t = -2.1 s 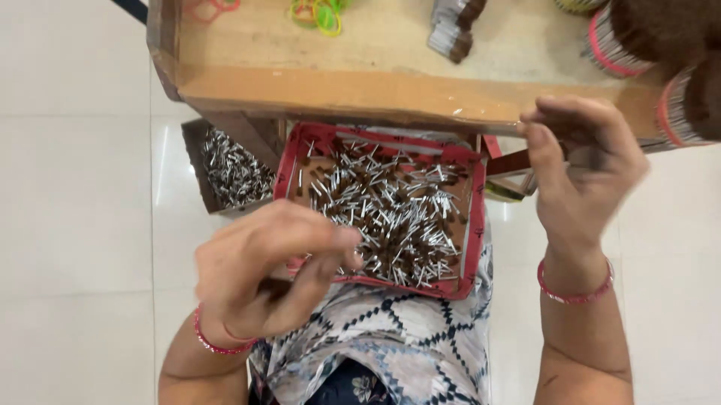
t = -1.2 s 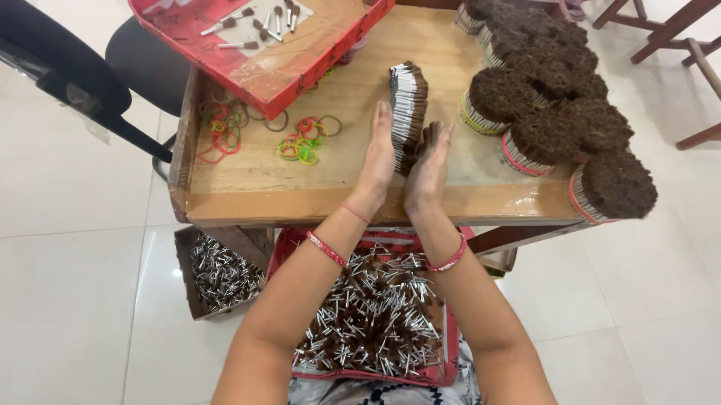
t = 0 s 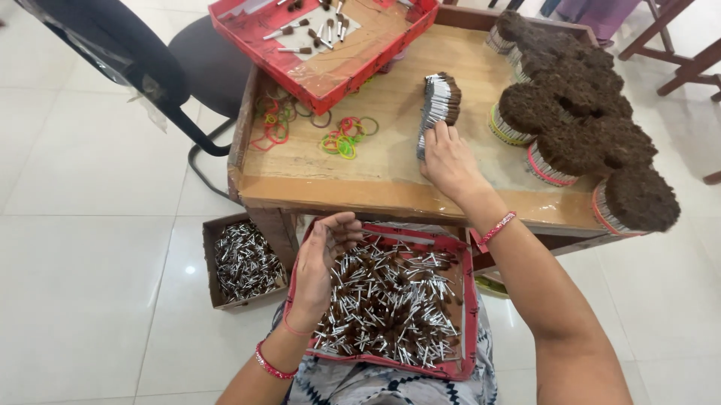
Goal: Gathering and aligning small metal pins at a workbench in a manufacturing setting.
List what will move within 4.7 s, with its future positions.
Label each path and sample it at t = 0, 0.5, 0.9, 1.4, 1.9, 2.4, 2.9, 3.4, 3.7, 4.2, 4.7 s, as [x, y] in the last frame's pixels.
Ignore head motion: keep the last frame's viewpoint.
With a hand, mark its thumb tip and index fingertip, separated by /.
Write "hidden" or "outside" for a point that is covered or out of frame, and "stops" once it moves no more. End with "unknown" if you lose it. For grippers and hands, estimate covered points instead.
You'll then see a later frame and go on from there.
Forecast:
bunch of metal pins with brown bristle tips: [427, 143] [432, 146] [471, 132] [488, 132] [486, 189] [401, 274] [386, 292] [379, 290] [384, 265] [378, 255] [386, 252]
single metal pin with brown bristle tip: hidden hidden hidden [468, 170] [449, 172] hidden hidden hidden hidden hidden hidden
left hand: [316, 222]/[349, 216] [327, 235]/[353, 238] [348, 243]/[359, 241] [407, 209]/[414, 200] [438, 181]/[442, 167] [400, 292]/[412, 242] [392, 311]/[412, 270] [388, 309]/[409, 274] [389, 263]/[392, 234] [353, 218]/[375, 212] [369, 226]/[382, 219]
right hand: [428, 158]/[431, 138] [426, 163]/[436, 142] [454, 134]/[459, 124] [488, 117]/[483, 118] [493, 172]/[478, 169] [397, 266]/[388, 260] [377, 280]/[371, 270] [371, 280]/[366, 267] [384, 250]/[379, 249] [399, 243]/[383, 226] [404, 241]/[388, 231]

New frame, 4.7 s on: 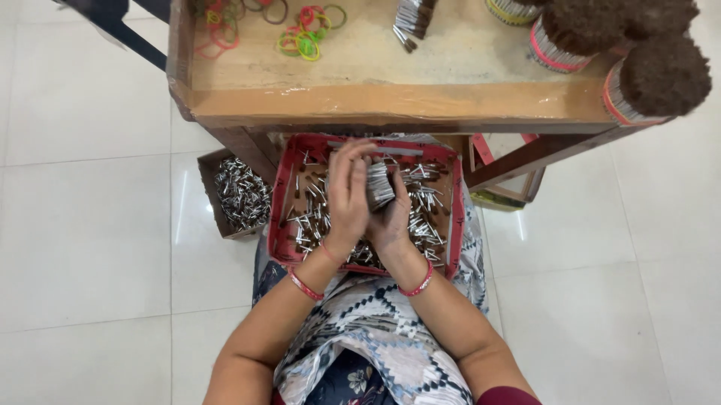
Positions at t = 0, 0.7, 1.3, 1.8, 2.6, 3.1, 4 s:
left hand: [354, 158]/[369, 148] [399, 161]/[401, 140] [407, 150]/[407, 131] [405, 142]/[406, 122] [416, 148]/[418, 124] [420, 148]/[424, 130] [415, 136]/[413, 117]
right hand: [399, 172]/[380, 163] [407, 153]/[389, 141] [421, 154]/[403, 142] [422, 149]/[402, 139] [430, 140]/[407, 128] [430, 144]/[410, 132] [430, 141]/[412, 126]

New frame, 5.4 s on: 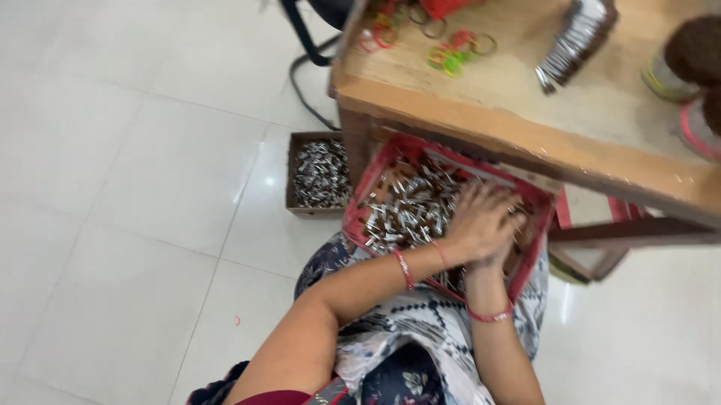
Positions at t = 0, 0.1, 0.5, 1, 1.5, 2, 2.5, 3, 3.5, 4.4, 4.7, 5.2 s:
bunch of metal pins with brown bristle tips: hidden [490, 212] [476, 208] [471, 205] [469, 207] [471, 205] [473, 205] [475, 209] [473, 212] [475, 214] hidden hidden
left hand: [517, 218]/[516, 194] [498, 198]/[506, 182] [461, 225]/[462, 210] [457, 218]/[451, 214] [452, 214]/[449, 201] [451, 219]/[449, 204] [456, 216]/[451, 195] [468, 193]/[470, 172] [465, 216]/[459, 203] [477, 181]/[487, 168] [494, 189]/[501, 169] [497, 177]/[504, 156]
right hand: [492, 196]/[474, 172] [496, 203]/[482, 179] [500, 196]/[491, 176] [500, 196]/[480, 180] [497, 196]/[482, 182] [502, 198]/[478, 180] [503, 197]/[484, 183] [497, 200]/[483, 189] [502, 200]/[486, 196] [498, 202]/[477, 186] [493, 198]/[479, 176] [504, 185]/[487, 169]

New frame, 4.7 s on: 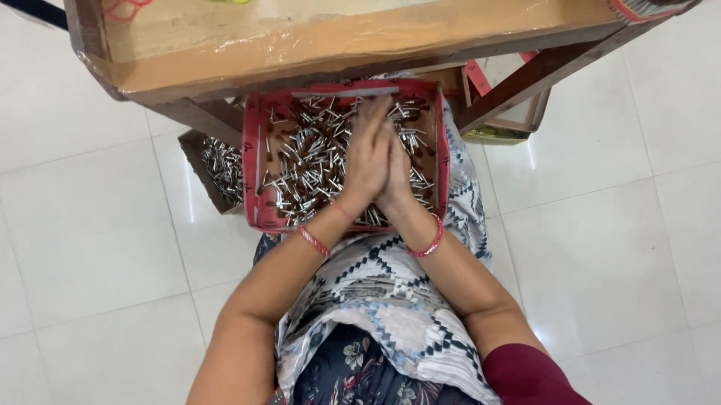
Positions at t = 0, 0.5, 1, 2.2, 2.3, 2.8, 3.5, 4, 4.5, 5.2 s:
left hand: [382, 116]/[382, 91] [382, 100]/[381, 74] [380, 98]/[378, 74] [382, 95]/[382, 70] [387, 101]/[383, 76] [393, 110]/[389, 85] [390, 112]/[388, 85] [383, 107]/[384, 87] [410, 116]/[403, 92] [360, 165]/[355, 158]
right hand: [391, 124]/[370, 106] [395, 105]/[377, 94] [393, 103]/[369, 96] [398, 101]/[377, 91] [399, 101]/[380, 92] [403, 108]/[387, 99] [405, 111]/[384, 95] [402, 107]/[381, 90] [407, 117]/[380, 93] [405, 114]/[381, 107]

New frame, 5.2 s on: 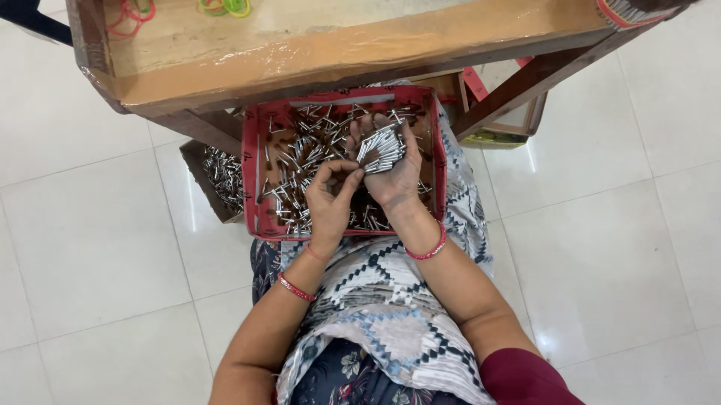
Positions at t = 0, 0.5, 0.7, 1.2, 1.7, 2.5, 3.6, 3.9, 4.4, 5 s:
bunch of metal pins with brown bristle tips: [380, 150] [376, 156] [374, 158] [375, 155] [372, 155] [364, 165] [368, 160] [363, 165] [363, 164] hidden
left hand: [360, 173]/[356, 167] [358, 169]/[355, 156] [355, 165]/[354, 152] [358, 180]/[355, 172] [364, 179]/[355, 171] [322, 138]/[335, 114] [365, 180]/[351, 175] [330, 146]/[331, 122] [327, 135]/[334, 104] [365, 129]/[364, 104]
right hand: [405, 122]/[381, 117] [392, 128]/[373, 122] [389, 130]/[374, 132] [393, 133]/[375, 129] [392, 131]/[370, 132] [387, 138]/[362, 140] [392, 134]/[371, 139] [385, 141]/[366, 142] [383, 138]/[361, 133] [384, 136]/[360, 131]

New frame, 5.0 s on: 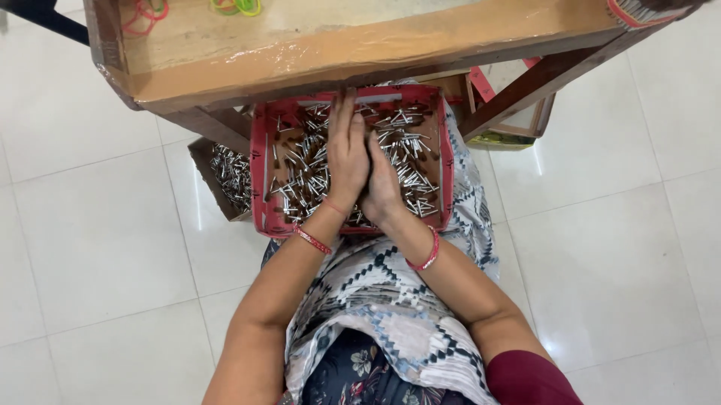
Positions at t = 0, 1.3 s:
left hand: [367, 128]/[366, 103] [392, 122]/[388, 96]
right hand: [386, 135]/[363, 130] [407, 120]/[389, 111]

